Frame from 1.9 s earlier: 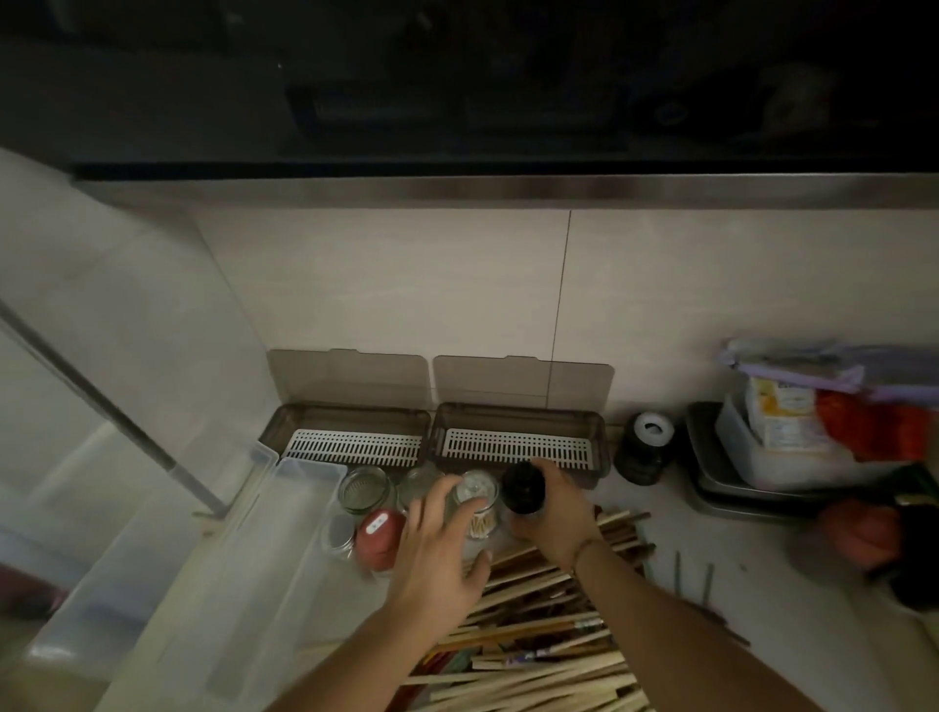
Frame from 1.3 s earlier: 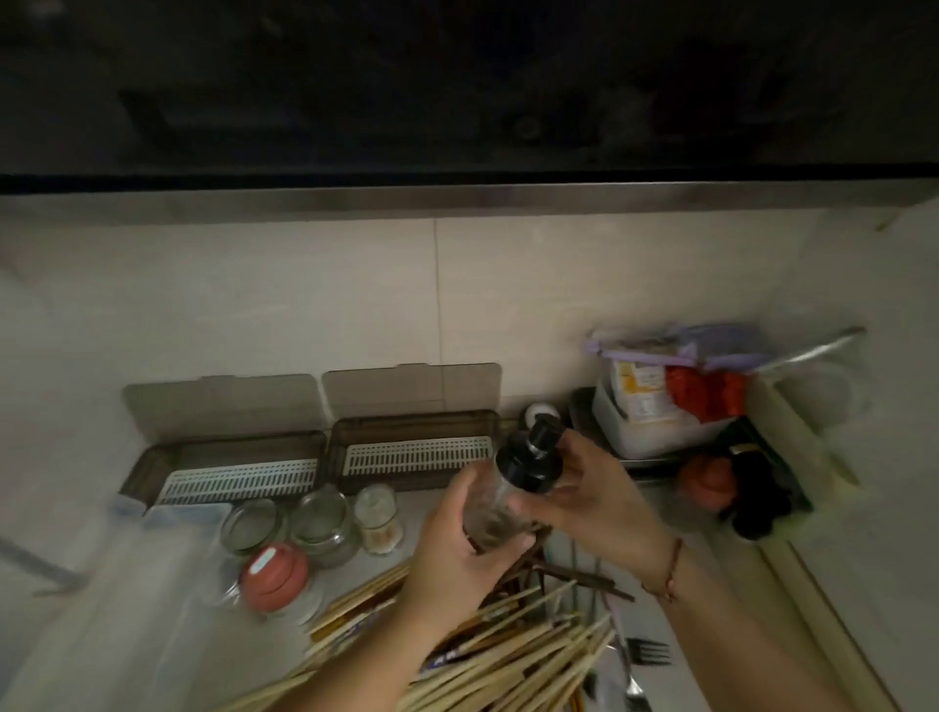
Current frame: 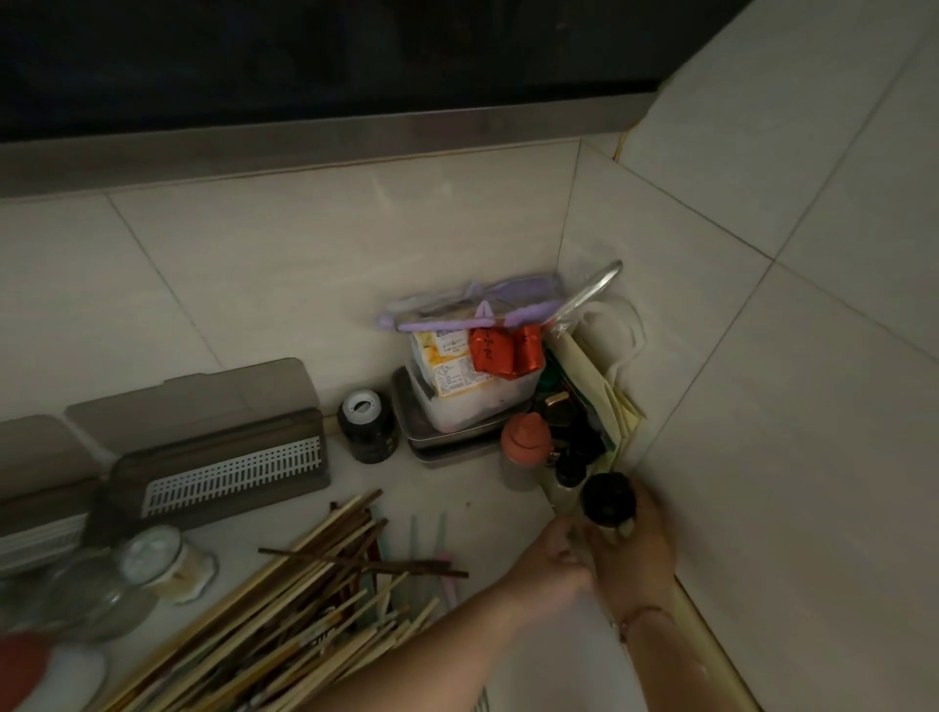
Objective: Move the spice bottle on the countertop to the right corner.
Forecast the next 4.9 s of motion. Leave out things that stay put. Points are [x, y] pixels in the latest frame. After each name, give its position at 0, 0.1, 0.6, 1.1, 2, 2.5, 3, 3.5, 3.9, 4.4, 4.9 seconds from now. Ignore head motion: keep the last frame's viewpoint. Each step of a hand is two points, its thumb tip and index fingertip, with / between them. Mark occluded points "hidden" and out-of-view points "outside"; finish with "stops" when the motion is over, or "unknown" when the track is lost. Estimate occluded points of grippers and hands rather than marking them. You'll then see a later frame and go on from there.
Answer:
small labelled jar with pale lid: [167, 565] [167, 565] [167, 565] [164, 559] [356, 544] [597, 556] [628, 557] stops
white spice bottle with red lid: [37, 674] [37, 674] [37, 674] [37, 674] [37, 674] [37, 674] [37, 674] [37, 674] [37, 674] [10, 682] [88, 639]
left hand: [592, 582]/[596, 528] [568, 578]/[571, 524] [202, 613]/[214, 593] [109, 651]/[129, 630] [321, 565]/[333, 552] [489, 527]/[541, 551] [542, 534]/[594, 562] [400, 592]/[409, 591] outside/[67, 696] outside outside/[52, 688]
right hand: [586, 528]/[618, 487] [590, 540]/[630, 508] [249, 579]/[245, 533] [123, 594]/[144, 537] [316, 583]/[339, 528] [565, 571]/[614, 531] [608, 566]/[642, 536] [713, 592]/[715, 589] [75, 693]/[68, 622] outside [18, 709]/[44, 593]

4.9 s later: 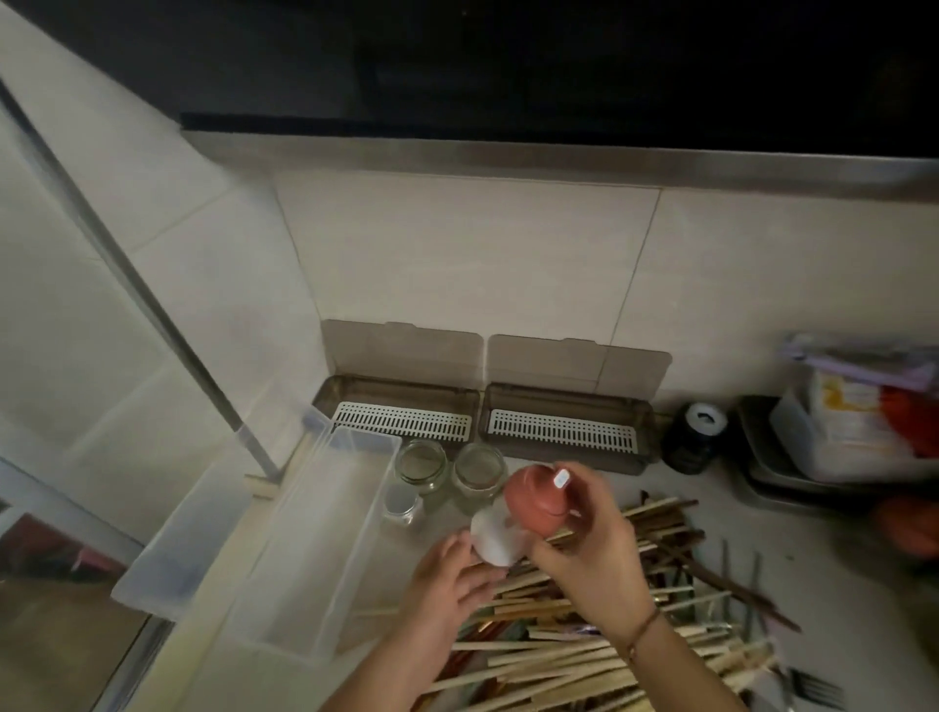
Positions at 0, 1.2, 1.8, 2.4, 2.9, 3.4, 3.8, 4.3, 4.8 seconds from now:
white spice bottle with red lid: [524, 514] outside outside outside stops
small glass shaker with silver cap: [403, 511] [403, 511] [403, 511] [403, 511] [403, 511] [404, 504] [476, 512] [755, 590] outside
left hand: [466, 536]/[479, 534] outside outside [684, 536]/[719, 560] [433, 542]/[455, 544] [395, 541]/[415, 534] [440, 521]/[478, 535] [764, 652]/[716, 571] outside
right hand: [519, 541]/[549, 470] outside outside [775, 593]/[767, 589] [428, 522]/[427, 478] [392, 507]/[400, 479] [481, 496]/[492, 454] [820, 587]/[816, 577] outside

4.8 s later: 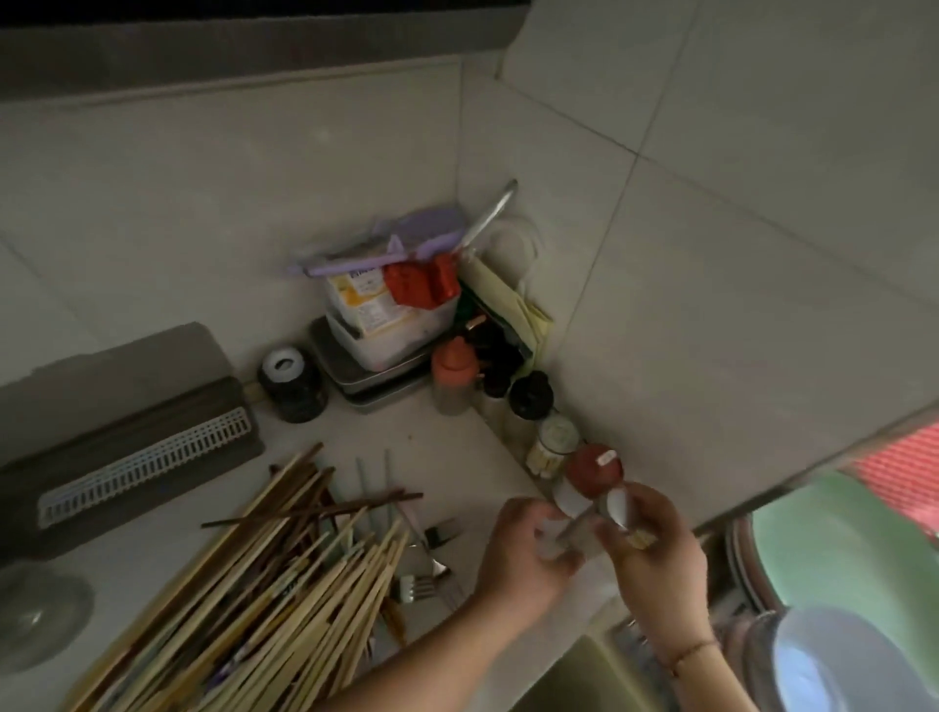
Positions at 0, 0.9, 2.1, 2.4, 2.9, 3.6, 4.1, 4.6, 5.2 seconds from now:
small glass shaker with silver cap: [590, 524] [625, 517] stops
clear glass jar: [37, 614] [37, 614] [11, 601] [60, 566] [403, 468] [473, 432] stops
left hand: [580, 550]/[567, 522] [561, 566]/[570, 559] outside [98, 623]/[9, 580] [410, 509]/[376, 447] [455, 471]/[452, 430] [459, 473]/[461, 422] [228, 555]/[236, 531] outside
right hand: [595, 520]/[618, 491] [592, 540]/[629, 514] outside outside [365, 505]/[404, 442] [456, 455]/[489, 408] [473, 483]/[489, 435] [282, 531]/[265, 518] outside

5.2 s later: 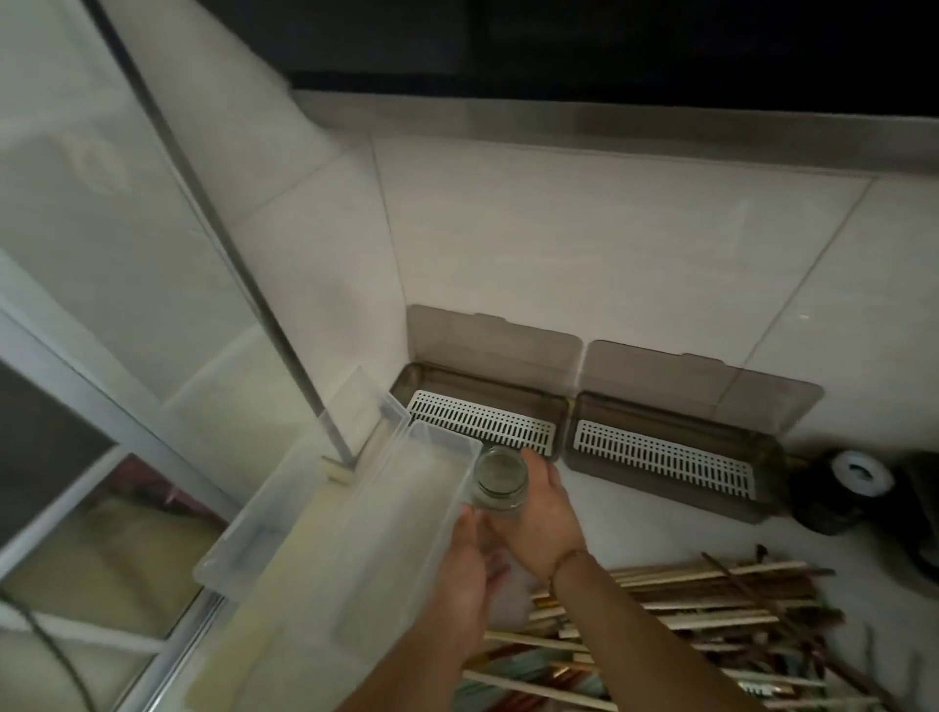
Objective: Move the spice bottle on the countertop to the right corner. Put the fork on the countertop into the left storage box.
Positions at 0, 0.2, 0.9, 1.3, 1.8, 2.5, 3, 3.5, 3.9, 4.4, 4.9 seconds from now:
clear glass jar: [500, 482] [501, 479] [811, 609] outside outside outside stops
pile of chopsticks: [660, 639] [660, 639] [660, 639] [660, 639] [660, 639] [660, 639] [638, 659] [635, 615] [633, 617] [642, 602] [633, 594]
left hand: [468, 505]/[503, 510] [467, 509]/[501, 509] [769, 604]/[791, 610] outside outside outside outside outside/[631, 635] outside/[575, 643] outside/[641, 611] [640, 705]/[620, 616]
right hand: [472, 510]/[506, 454] [476, 502]/[511, 455] [785, 642]/[894, 610] outside outside outside outside [666, 709]/[691, 643] outside outside/[759, 699] outside

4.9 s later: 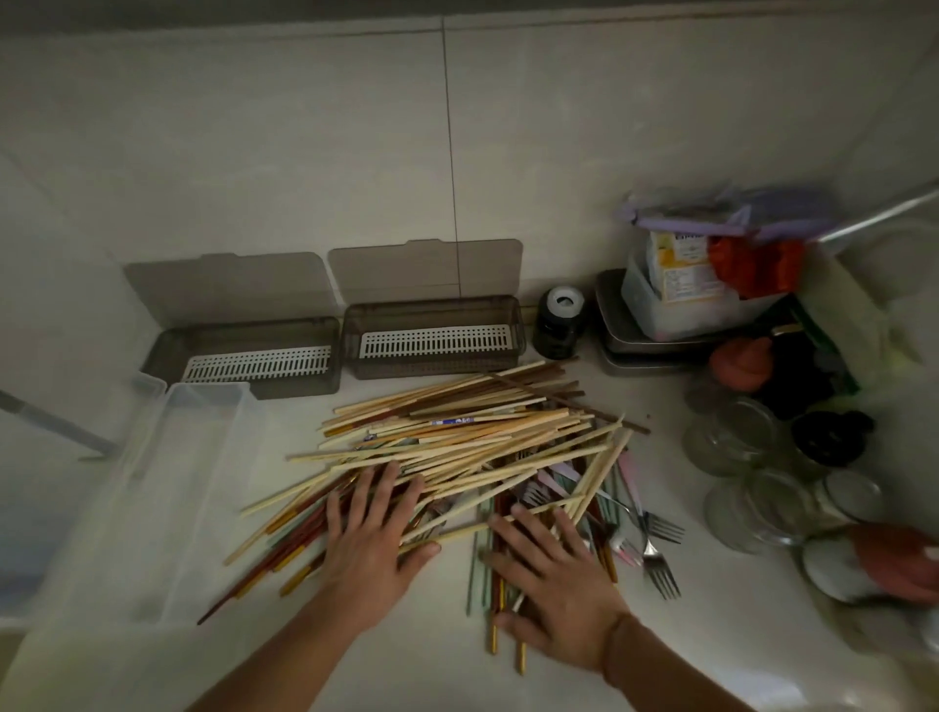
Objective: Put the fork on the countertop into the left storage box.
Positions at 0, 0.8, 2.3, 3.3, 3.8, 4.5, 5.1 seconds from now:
pink-handled fork: [646, 536] [661, 532] [561, 504] [244, 372] [255, 364] hidden hidden
left hand: [433, 539]/[415, 481] [636, 614]/[640, 545] [557, 503]/[578, 519] [186, 353]/[186, 357] [201, 378]/[206, 346] [211, 392]/[226, 369] [439, 553]/[446, 534]
right hand: [495, 617]/[484, 553] [666, 548]/[691, 565] [589, 508]/[579, 519] [263, 383]/[259, 386] [274, 360]/[275, 366] [294, 333]/[276, 339] [542, 476]/[530, 477]

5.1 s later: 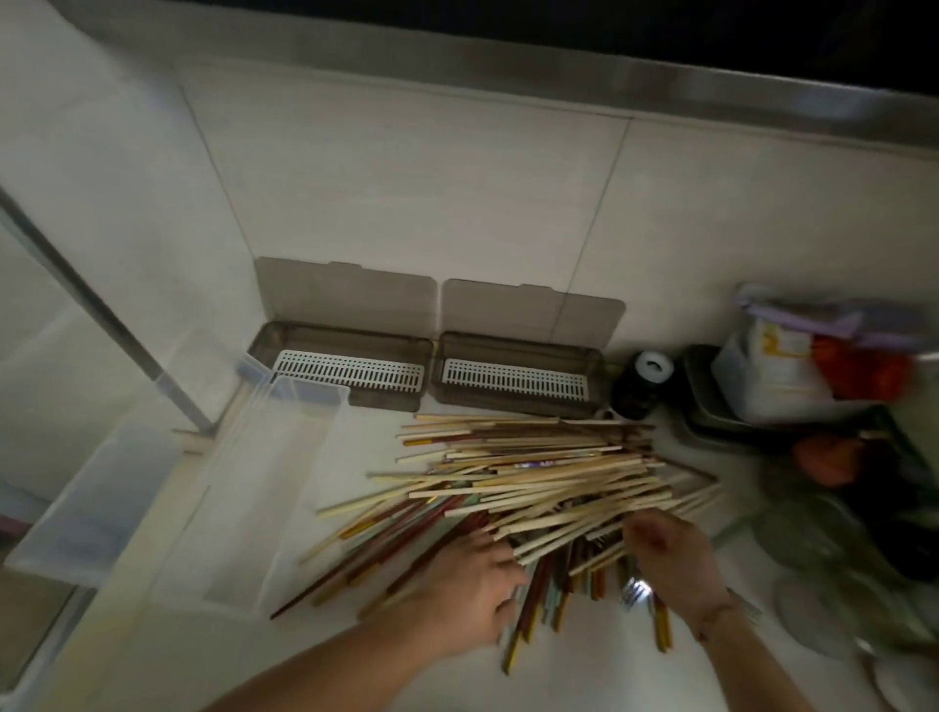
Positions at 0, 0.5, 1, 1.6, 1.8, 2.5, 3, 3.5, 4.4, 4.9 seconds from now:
metal fork with pale handle: [634, 584] [647, 605] [661, 627] [653, 632] [594, 560] [401, 417] [354, 362] [349, 380] hidden hidden
left hand: [525, 594]/[526, 575] [597, 644]/[598, 618] [605, 622]/[628, 580] [600, 580]/[601, 577] [543, 537]/[542, 543] [385, 413]/[384, 416] [331, 379]/[335, 383] [338, 385]/[332, 391] [583, 570]/[591, 548] [626, 585]/[624, 559]
right hand: [626, 534]/[618, 534] [628, 555]/[664, 597] [650, 618]/[668, 661] [651, 623]/[661, 656] [616, 559]/[587, 568] [430, 419]/[424, 422] [386, 356]/[374, 361] [373, 377]/[360, 381] [715, 575]/[719, 562] [712, 603]/[716, 602]

